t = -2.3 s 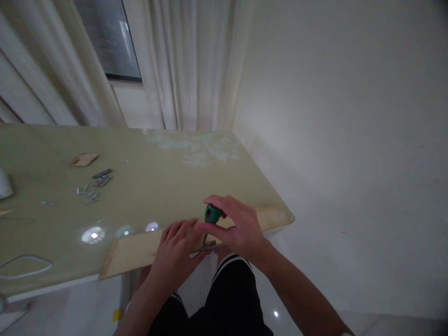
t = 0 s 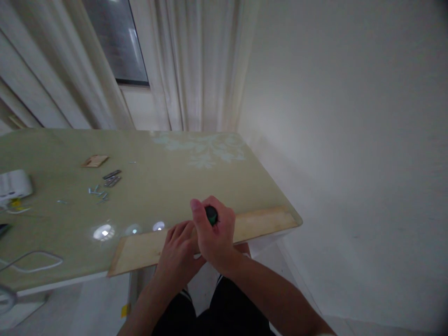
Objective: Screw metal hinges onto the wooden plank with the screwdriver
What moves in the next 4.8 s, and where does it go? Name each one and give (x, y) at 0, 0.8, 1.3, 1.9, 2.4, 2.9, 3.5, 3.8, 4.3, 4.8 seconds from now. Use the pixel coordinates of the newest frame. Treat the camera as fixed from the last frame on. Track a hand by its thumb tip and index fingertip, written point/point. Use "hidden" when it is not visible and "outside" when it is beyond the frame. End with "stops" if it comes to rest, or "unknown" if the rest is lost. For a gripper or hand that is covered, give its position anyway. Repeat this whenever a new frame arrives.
green-handled screwdriver: (211, 217) (201, 219) (203, 242) (198, 235) (201, 230) (207, 220) (209, 237) (218, 224) (221, 228) (208, 244)
long wooden plank: (206, 239) (211, 236) (209, 236) (208, 237) (206, 238) (204, 239) (201, 237) (203, 237) (204, 236) (196, 238)
right hand: (187, 205)/(196, 224) (181, 199)/(187, 223) (191, 228)/(178, 233) (177, 214)/(161, 208) (175, 220)/(169, 221) (193, 197)/(184, 188) (204, 247)/(202, 229) (206, 224)/(222, 207) (219, 239)/(227, 218) (207, 253)/(209, 233)

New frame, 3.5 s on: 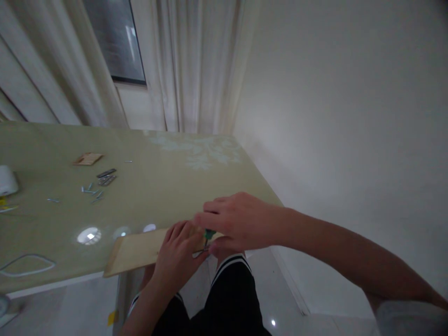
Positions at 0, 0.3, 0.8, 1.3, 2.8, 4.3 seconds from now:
green-handled screwdriver: (209, 234) (217, 222) (220, 227) (209, 241) (219, 231) (238, 243)
long wooden plank: (199, 237) (200, 236) (199, 236) (189, 239) (190, 239) (212, 231)
left hand: (206, 247)/(205, 234) (206, 248)/(208, 229) (205, 247)/(208, 228) (206, 246)/(207, 235) (209, 247)/(209, 227) (103, 195)/(101, 198)
right hand: (205, 244)/(203, 227) (207, 223)/(221, 207) (219, 237)/(226, 218) (208, 250)/(209, 231) (220, 236)/(223, 229) (239, 250)/(240, 243)

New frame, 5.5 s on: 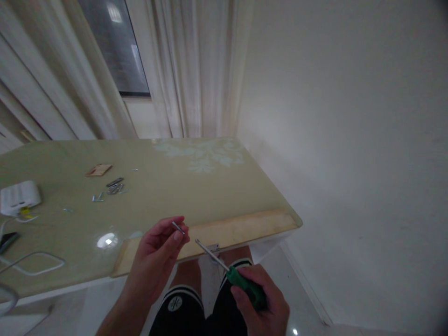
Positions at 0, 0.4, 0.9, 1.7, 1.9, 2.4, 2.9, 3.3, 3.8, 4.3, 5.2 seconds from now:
green-handled screwdriver: (234, 277) (233, 285) (232, 290) (235, 297) (236, 300) (233, 293) (242, 270) (259, 242) (263, 243) (266, 251) (243, 238)
small silver screw: (178, 228) (186, 238) (184, 250) (188, 259) (189, 270) (188, 260) (191, 239) (210, 237) (216, 239) hidden hidden
left hand: (181, 233)/(179, 220) (189, 245)/(189, 228) (189, 257)/(187, 234) (193, 265)/(193, 255) (195, 268)/(192, 264) (190, 267)/(193, 258) (198, 242)/(200, 241) (214, 238)/(218, 236) (219, 242)/(218, 238) (221, 243)/(218, 243) (219, 245)/(220, 243)
right hand: (235, 288)/(239, 274) (235, 295)/(239, 281) (235, 302)/(236, 287) (239, 309)/(241, 292) (241, 312)/(241, 294) (239, 305)/(238, 291) (254, 276)/(252, 267) (269, 244)/(279, 232) (270, 239)/(281, 228) (270, 244)/(281, 235) (245, 231)/(251, 218)

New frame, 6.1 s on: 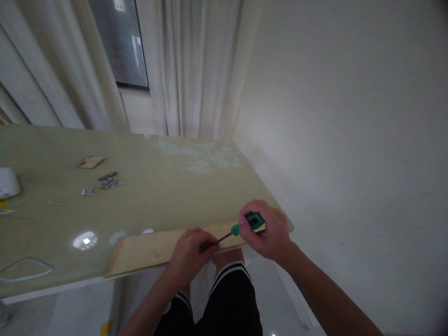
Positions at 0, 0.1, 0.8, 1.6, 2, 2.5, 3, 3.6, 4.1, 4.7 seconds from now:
green-handled screwdriver: (239, 229) (235, 230) (226, 229) (226, 227) (228, 224) (227, 230) (229, 228) (227, 232) (230, 230) (232, 222)
right hand: (243, 217)/(244, 217) (239, 218)/(240, 218) (225, 234)/(215, 220) (223, 232)/(228, 214) (225, 231)/(230, 212) (226, 238)/(229, 220) (230, 237)/(229, 221) (223, 230)/(235, 215) (225, 238)/(230, 224) (232, 236)/(229, 229)

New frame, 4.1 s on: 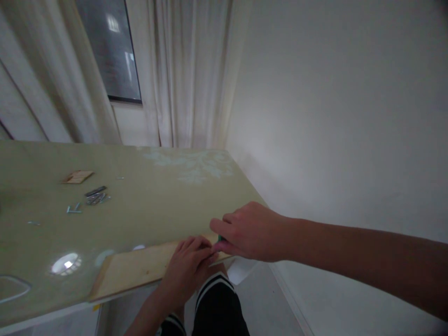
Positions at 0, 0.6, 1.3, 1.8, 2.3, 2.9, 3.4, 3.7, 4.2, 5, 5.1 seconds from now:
green-handled screwdriver: (221, 240) (223, 232) (218, 238) (215, 238) (218, 239) (215, 246) (215, 243) (220, 243) (219, 238) (215, 244) (215, 246)
left hand: (215, 257)/(217, 259) (215, 256)/(217, 260) (215, 256)/(215, 262) (215, 255)/(215, 261) (212, 263)/(215, 258) (209, 263)/(214, 254) (208, 264)/(214, 247) stops
right hand: (216, 249)/(221, 234) (223, 246)/(220, 239) (227, 231)/(228, 230) (218, 239)/(221, 230) (220, 243)/(217, 229) (219, 244)/(214, 235) (217, 245)/(209, 241) (220, 247)/(213, 226) (220, 247)/(217, 229) (217, 253)/(217, 251) (215, 244)/(219, 235)

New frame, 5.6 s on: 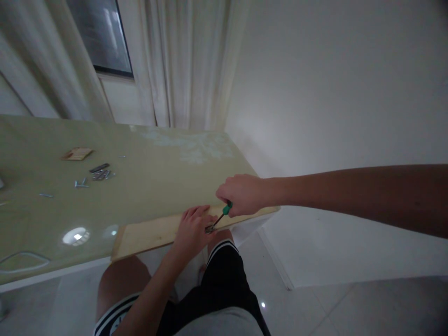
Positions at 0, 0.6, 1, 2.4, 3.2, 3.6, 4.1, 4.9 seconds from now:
green-handled screwdriver: (226, 209) (223, 211) (226, 208) (222, 206) (224, 211) (224, 214) (221, 216) (226, 205)
right hand: (230, 213)/(228, 205) (226, 215)/(222, 203) (227, 209)/(229, 201) (221, 212)/(222, 196) (226, 214)/(222, 204) (227, 216)/(222, 208) (224, 207)/(217, 210) (221, 214)/(226, 196)

